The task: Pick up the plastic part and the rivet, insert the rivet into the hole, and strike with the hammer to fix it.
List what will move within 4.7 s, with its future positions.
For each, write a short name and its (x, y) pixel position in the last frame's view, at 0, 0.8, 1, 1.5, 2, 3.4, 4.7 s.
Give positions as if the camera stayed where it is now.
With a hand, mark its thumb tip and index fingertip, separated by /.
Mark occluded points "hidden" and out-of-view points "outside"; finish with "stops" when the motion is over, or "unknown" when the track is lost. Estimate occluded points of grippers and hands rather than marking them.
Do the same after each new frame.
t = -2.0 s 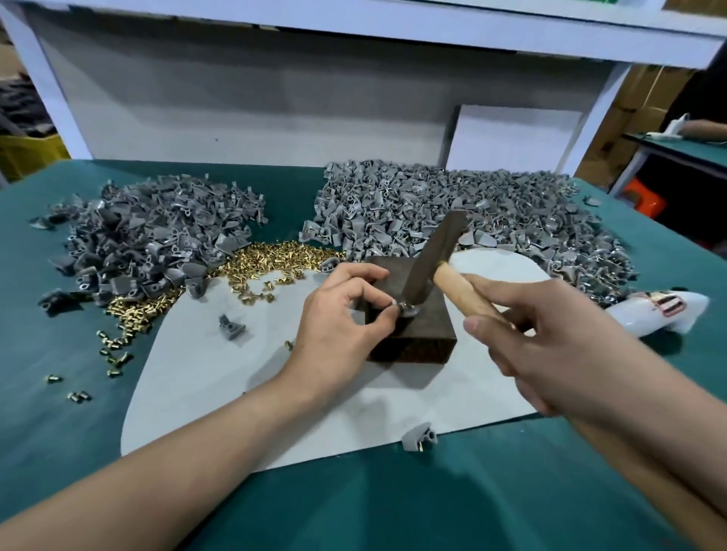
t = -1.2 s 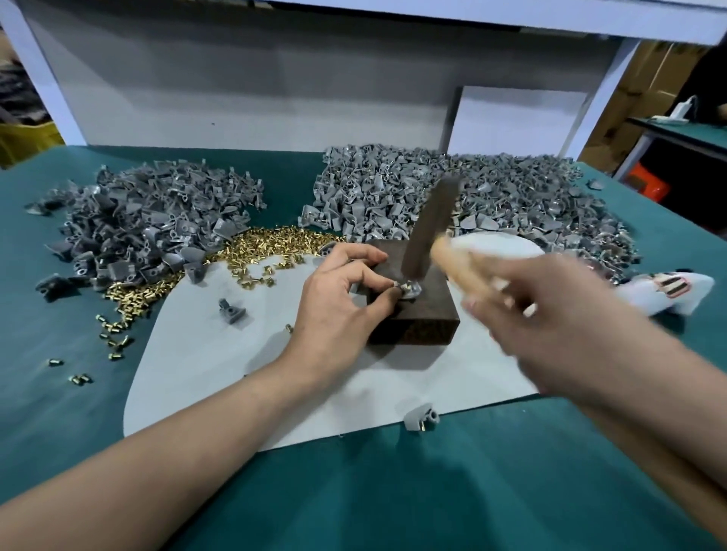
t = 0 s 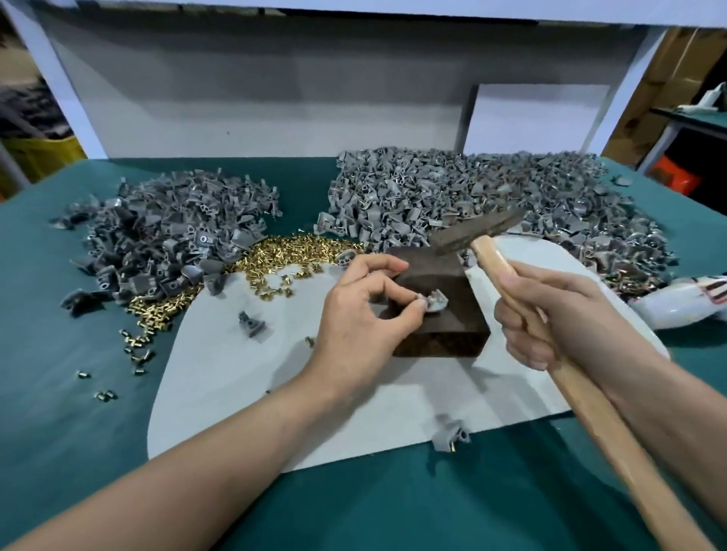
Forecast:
wooden-handled hammer: (500, 270) (481, 276) (488, 258) (461, 257) (478, 224) (530, 279) (555, 307)
gray plastic part with brass rivet: (434, 301) (427, 292) (420, 289) (421, 292) (421, 291) (410, 283) hidden
left hand: (422, 307)/(422, 311) (419, 294)/(415, 299) (414, 293)/(408, 295) (411, 297)/(407, 298) (412, 300)/(410, 302) (399, 287)/(396, 290) (215, 149)/(223, 144)
right hand: (494, 275)/(479, 284) (510, 290)/(483, 272) (535, 284)/(479, 243) (471, 297)/(458, 227) (507, 256)/(464, 193) (517, 297)/(513, 294) (298, 263)/(287, 260)

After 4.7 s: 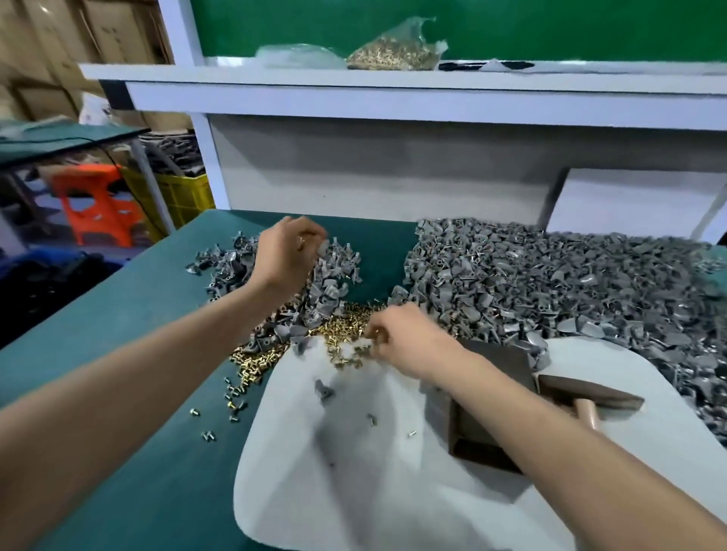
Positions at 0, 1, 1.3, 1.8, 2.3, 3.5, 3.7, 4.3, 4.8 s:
gray plastic part: hidden (425, 322) (447, 352) (482, 399) (482, 397) (491, 409) (491, 412) (496, 418) (506, 416)
small brass rivet: hidden hidden hidden (528, 402) (541, 394) (508, 407) hidden hidden hidden
left hand: (318, 235)/(324, 230) (424, 340)/(419, 314) (465, 363)/(489, 351) (524, 400)/(533, 372) (538, 391)/(541, 381) (509, 420)/(520, 381) (504, 421)/(514, 372) (484, 413)/(511, 382) (493, 406)/(510, 387)
right hand: (371, 341)/(362, 335) (397, 323)/(390, 321) (489, 347)/(492, 329) (533, 411)/(538, 378) (546, 407)/(536, 401) (515, 418)/(511, 417) (515, 418)/(516, 412) (506, 421)/(503, 422) (511, 407)/(511, 409)

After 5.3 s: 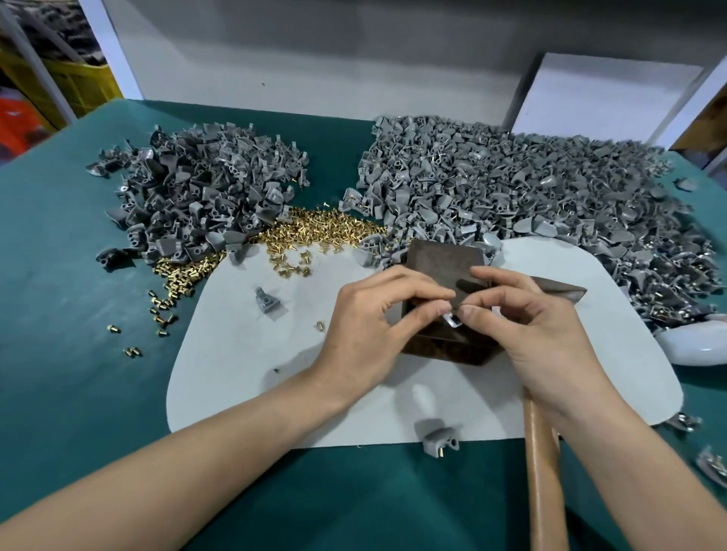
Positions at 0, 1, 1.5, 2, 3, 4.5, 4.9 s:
left hand: (443, 305)/(447, 290) (446, 325)/(452, 300) (440, 320)/(449, 301) (448, 321)/(451, 297) stops

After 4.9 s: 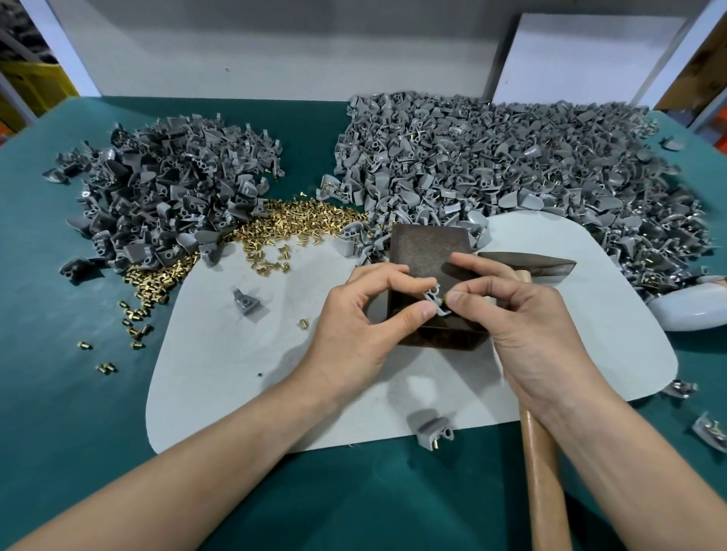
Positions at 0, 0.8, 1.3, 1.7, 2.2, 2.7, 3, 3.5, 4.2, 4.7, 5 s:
wooden-handled hammer: (532, 427) (532, 427) (532, 427) (532, 427) (532, 427) (547, 345) (619, 283) (534, 246) (494, 270) (495, 255) (495, 244)
gray plastic part: (436, 301) (437, 301) (439, 302) (434, 301) (429, 299) (433, 302) (435, 287) (437, 278) stops
small brass rivet: (443, 300) (443, 300) (444, 300) (443, 299) (438, 297) (435, 299) (435, 284) (437, 275) stops
left hand: (437, 310)/(438, 288) (437, 311)/(437, 287) (438, 314)/(438, 288) (434, 309)/(437, 289) (432, 309)/(425, 293) (425, 303)/(431, 291) (427, 286)/(428, 284) (425, 281)/(428, 279) stops
right hand: (442, 298)/(443, 300) (441, 299)/(442, 301) (442, 301)/(442, 304) (451, 297)/(443, 300) (450, 296)/(441, 297) (515, 318)/(532, 335) (564, 287)/(567, 286) (505, 235)/(497, 261) (480, 257)/(467, 256) (481, 253)/(472, 261) (482, 252)/(472, 253)

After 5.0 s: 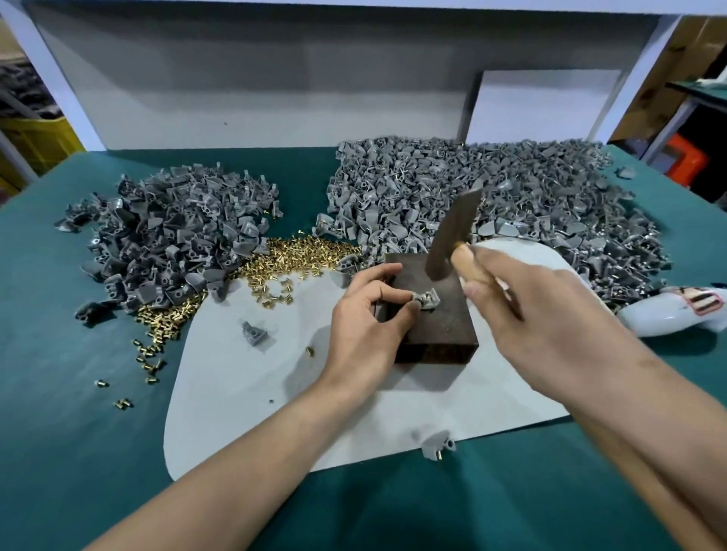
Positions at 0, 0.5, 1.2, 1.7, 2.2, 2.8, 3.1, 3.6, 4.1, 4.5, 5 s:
wooden-handled hammer: (473, 269) (468, 283) (524, 267) (523, 296) (524, 286) (478, 278) (470, 287) (497, 235) (513, 247) (537, 289) (535, 289)
gray plastic part: (426, 299) (426, 302) (425, 289) (481, 275) (448, 288) (436, 301) (434, 306) (436, 298) (437, 296) (463, 283) (502, 294)
small brass rivet: (426, 298) hidden hidden (478, 264) (447, 285) (435, 299) (436, 298) (437, 295) (437, 294) (460, 274) (497, 284)
left hand: (417, 305)/(419, 304) (419, 305)/(422, 304) (416, 294)/(414, 297) (468, 273)/(483, 278) (440, 289)/(442, 288) (424, 301)/(421, 298) (424, 302)/(423, 301) (426, 298)/(423, 300) (426, 299)/(425, 298) (447, 280)/(444, 285) (485, 299)/(484, 300)
right hand: (465, 276)/(457, 277) (459, 281)/(447, 282) (519, 249)/(501, 271) (519, 279)/(521, 298) (515, 275)/(511, 291) (465, 289)/(446, 242) (459, 289)/(443, 248) (481, 258)/(457, 226) (494, 253)/(483, 244) (532, 271)/(520, 268) (530, 274)/(521, 279)

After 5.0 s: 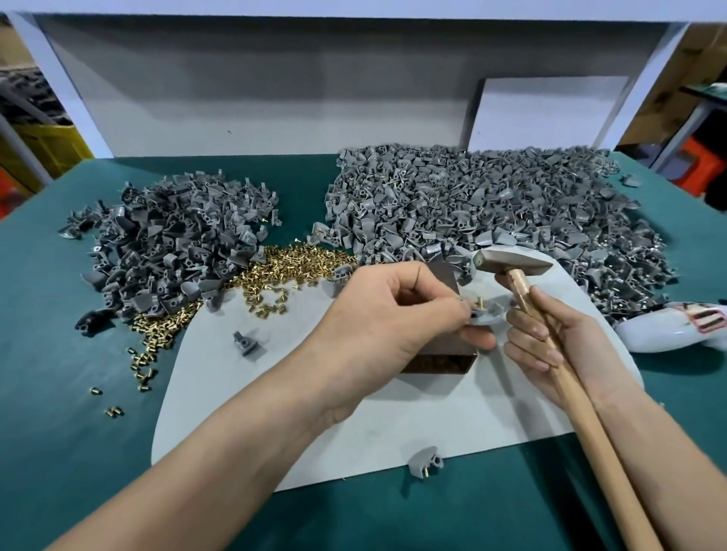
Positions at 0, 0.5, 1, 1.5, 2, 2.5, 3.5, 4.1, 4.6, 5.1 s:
wooden-handled hammer: (529, 303) (535, 303) (544, 300) (532, 306) (528, 326) (535, 471) stops
small brass rivet: hidden hidden hidden hidden hidden hidden (432, 288) (435, 303) (438, 316) (440, 316)
left hand: (469, 317)/(465, 320) (472, 289)/(480, 301) (271, 240)/(272, 238) (264, 218)/(268, 216) (296, 247)/(298, 249) (287, 246)/(290, 236) (425, 281)/(404, 263) (415, 302)/(426, 292) (431, 319)/(439, 298) (427, 325)/(437, 312)
right hand: (524, 288)/(515, 293) (522, 289)/(516, 291) (506, 302)/(509, 296) (503, 319)/(495, 314) (513, 299)/(519, 301) (532, 296)/(530, 288) (428, 295)/(434, 267) (437, 313)/(441, 295) (437, 319)/(444, 302) (437, 314)/(445, 300)

